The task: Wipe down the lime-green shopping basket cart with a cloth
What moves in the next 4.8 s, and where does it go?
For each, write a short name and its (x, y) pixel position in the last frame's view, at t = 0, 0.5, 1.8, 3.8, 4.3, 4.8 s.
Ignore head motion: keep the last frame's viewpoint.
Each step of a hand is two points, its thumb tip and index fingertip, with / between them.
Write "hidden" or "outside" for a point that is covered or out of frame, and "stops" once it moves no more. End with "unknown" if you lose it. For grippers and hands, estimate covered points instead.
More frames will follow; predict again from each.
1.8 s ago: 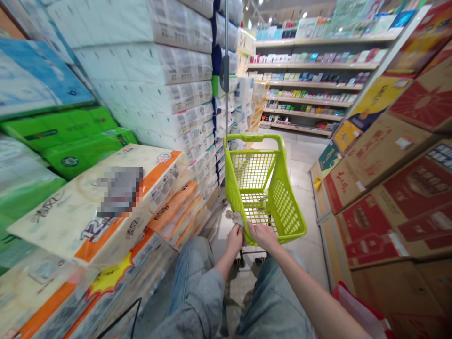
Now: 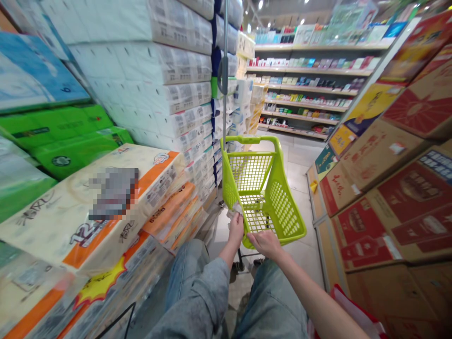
lime-green shopping basket cart: (261, 192) (261, 193) (262, 193) (267, 200) stops
grey-white cloth: (235, 212) (239, 218) (241, 220) (248, 242) (245, 225) (243, 221)
left hand: (241, 214)/(245, 212) (245, 228)/(246, 218) (248, 228)/(246, 220) (245, 227)/(247, 222) (255, 229)/(257, 228) (251, 226)/(254, 229)
right hand: (249, 234)/(254, 242) (250, 233)/(256, 241) (253, 236)/(261, 244) (265, 218)/(251, 213) stops

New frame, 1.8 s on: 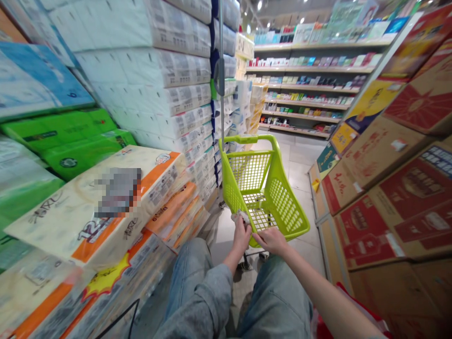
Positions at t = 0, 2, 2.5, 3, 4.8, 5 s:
grey-white cloth: (242, 218) (249, 240) (246, 223) (244, 220) hidden (246, 217)
left hand: (249, 227)/(247, 218) (246, 226)/(248, 221) (255, 227)/(258, 226) (251, 224)/(255, 227) unknown
right hand: (254, 234)/(261, 242) (265, 216)/(252, 212) (266, 215)/(252, 211) (264, 215)/(252, 210) (261, 216)/(253, 211) (261, 218)/(255, 212)

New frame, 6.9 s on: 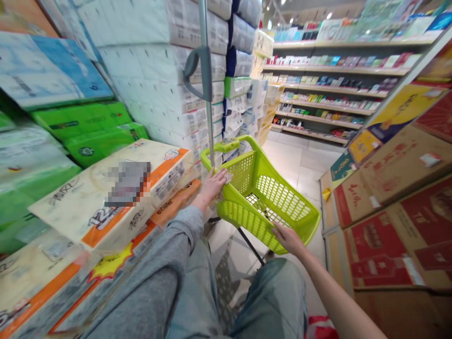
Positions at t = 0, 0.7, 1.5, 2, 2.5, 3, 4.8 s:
grey-white cloth: (225, 178) (229, 193) (247, 212) (240, 206) (237, 197) (225, 193) hidden
left hand: (224, 183)/(230, 183) (228, 187)/(229, 182) (247, 207)/(251, 205) (239, 202)/(243, 202) (233, 202)/(238, 195) (229, 194)/(229, 191) unknown
right hand: (273, 229)/(268, 223) (273, 230)/(268, 224) (273, 230)/(269, 224) (272, 230)/(269, 224) (257, 210)/(254, 205) (252, 212)/(252, 208) (255, 209)/(252, 207)

